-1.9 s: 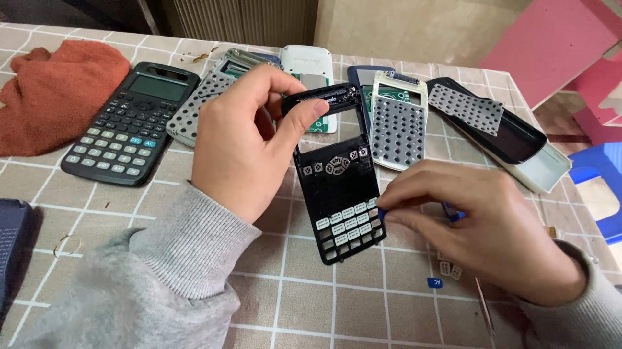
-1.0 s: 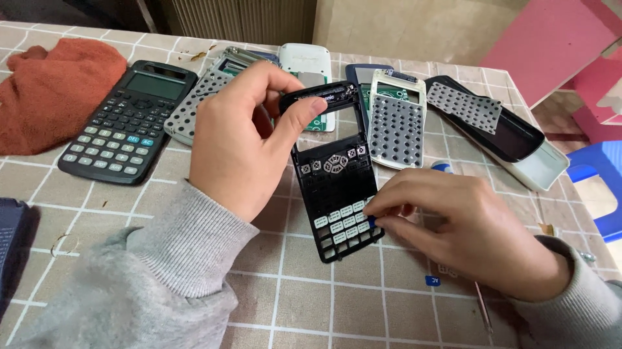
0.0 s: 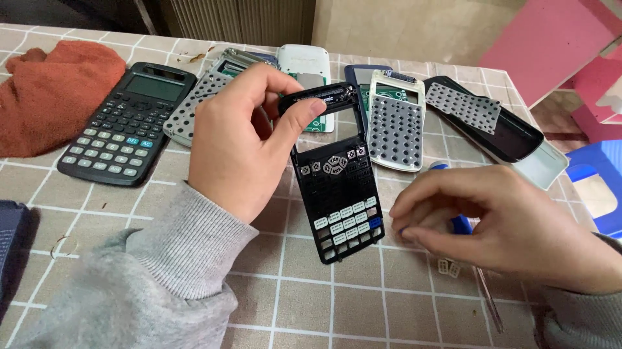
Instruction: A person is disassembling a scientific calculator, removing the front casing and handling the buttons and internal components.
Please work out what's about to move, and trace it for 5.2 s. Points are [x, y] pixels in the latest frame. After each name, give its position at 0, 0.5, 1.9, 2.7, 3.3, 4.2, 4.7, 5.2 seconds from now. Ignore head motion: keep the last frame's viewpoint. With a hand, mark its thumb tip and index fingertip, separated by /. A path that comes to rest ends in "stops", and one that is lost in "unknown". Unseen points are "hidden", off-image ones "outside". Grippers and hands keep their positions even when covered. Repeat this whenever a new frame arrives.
blue AC key: [414, 249] [393, 212] [379, 225] [382, 218] [375, 236] stops
white Ans key: hidden [414, 237] [414, 237] [414, 237] [414, 237] [414, 237] [399, 237] [406, 222]
right hand: [405, 235]/[393, 227] [392, 221]/[383, 210] [384, 234]/[379, 206] [384, 229]/[381, 202] [381, 239]/[368, 218] [423, 235]/[410, 201] [404, 250]/[388, 222] [407, 233]/[397, 215]

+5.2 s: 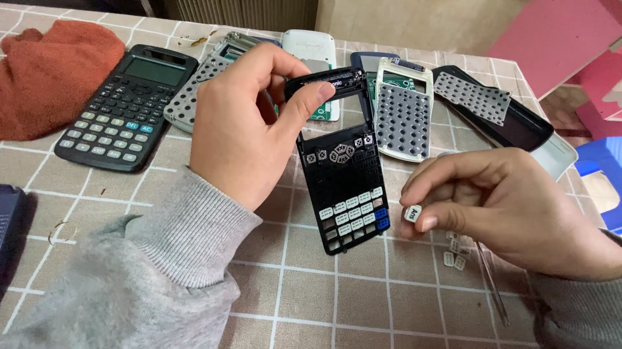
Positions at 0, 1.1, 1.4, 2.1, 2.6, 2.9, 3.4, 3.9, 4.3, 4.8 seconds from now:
white Ans key: [413, 213] [385, 207] [377, 205] [379, 202] [379, 202] [380, 203] [381, 205] [380, 204] [379, 206] hidden
white 2 key: [454, 245] [454, 245] [454, 245] [454, 245] [455, 246] [443, 237] [420, 220] [412, 216] [402, 224] [343, 226]
white calculator key: [465, 252] hidden hidden hidden hidden [435, 241] [437, 249] stops
right hand: [413, 224]/[404, 206] [375, 208]/[370, 206] [378, 209]/[378, 206] [454, 251]/[427, 223] [457, 256]/[422, 218] [426, 231]/[397, 200] [428, 228]/[409, 189] [421, 220]/[409, 198] [409, 229]/[395, 207] [340, 233]/[335, 201]

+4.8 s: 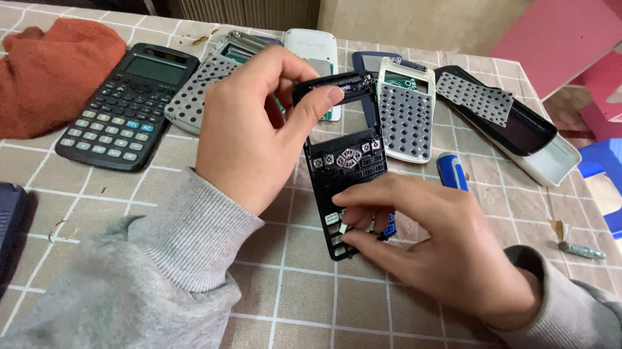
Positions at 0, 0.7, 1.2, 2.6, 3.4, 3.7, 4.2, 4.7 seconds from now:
white 2 key: [344, 227] [332, 229] stops
white calculator key: [439, 250] [439, 250] [439, 250] [387, 210] [334, 238] hidden hidden hidden
right hand: [342, 233]/[337, 201] [362, 224]/[352, 197] [440, 267]/[411, 226] [390, 225]/[398, 209] [344, 247]/[337, 249] [342, 245]/[333, 247] [340, 240]/[334, 245] [337, 241]/[331, 246]

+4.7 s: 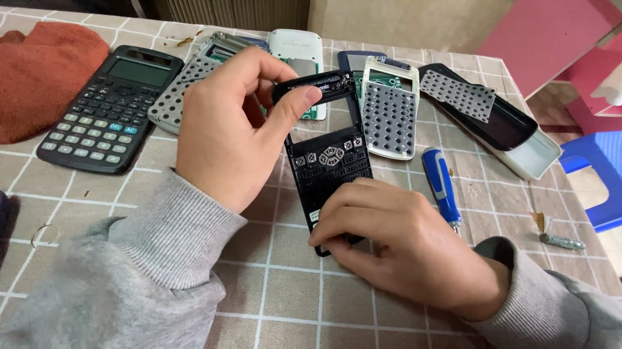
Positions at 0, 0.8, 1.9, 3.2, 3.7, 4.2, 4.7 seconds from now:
right hand: [320, 238]/[314, 242] [433, 240]/[405, 196] [374, 232]/[358, 231] [363, 226]/[364, 228] [368, 215]/[361, 217] [367, 221]/[359, 211] [389, 187]/[396, 149]

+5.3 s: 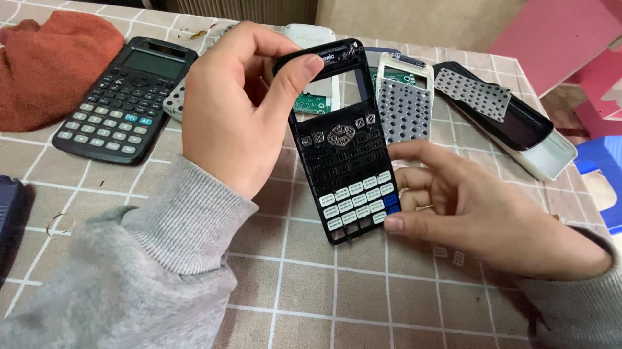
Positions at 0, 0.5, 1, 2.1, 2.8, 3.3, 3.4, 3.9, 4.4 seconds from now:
black calculator front casing: [340, 144] [345, 137] [347, 136] [350, 139] [341, 133] [334, 121] [333, 120] [329, 111] [342, 130]
blue calculator key: [390, 200] [399, 194] [401, 190] [404, 193] [394, 184] [396, 170] [393, 170] [398, 159] hidden
blue AC key: [394, 209] [403, 205] [405, 202] [408, 204] [398, 194] [402, 178] [402, 177] [404, 172] hidden
white Ans key: [386, 189] [394, 183] [397, 179] [399, 182] [390, 173] [390, 159] [389, 158] [392, 147] [398, 167]
white 2 key: [330, 212] [337, 209] [342, 209] [345, 210] [338, 202] [340, 193] [339, 193] [340, 185] [344, 201]
white calculator key: [334, 224] [342, 220] [347, 220] [350, 222] [343, 213] [346, 204] [345, 203] [347, 197] [351, 213]
white 8 key: [379, 217] [388, 210] [392, 208] [396, 211] [393, 198] hidden hidden hidden hidden
left hand: [318, 55]/[300, 65] [319, 49]/[297, 58] [321, 49]/[297, 60] [325, 57]/[303, 64] [313, 48]/[292, 58] [296, 35]/[278, 51] [295, 35]/[276, 51] [281, 25]/[266, 44] [300, 42]/[287, 59]
right hand: [389, 226]/[371, 164] [387, 226]/[373, 167] [380, 220]/[382, 161] [377, 222]/[374, 165] [390, 211]/[383, 157] [403, 190]/[404, 167] [402, 188]/[396, 175] [418, 172]/[411, 173] [390, 200]/[398, 186]

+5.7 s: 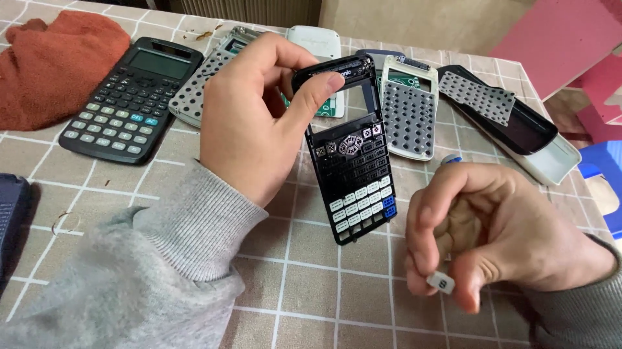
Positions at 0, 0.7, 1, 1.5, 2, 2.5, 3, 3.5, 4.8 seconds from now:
white 8 key: [440, 282] [461, 296] [463, 298] [458, 291] [440, 255] [400, 227] [377, 211] stops
right hand: [464, 306]/[433, 225] [482, 325]/[460, 239] [484, 331]/[465, 238] [473, 325]/[461, 238] [462, 288]/[442, 216] [385, 218]/[395, 203] [378, 216]/[377, 193] [374, 213]/[375, 191] [438, 281]/[405, 240]

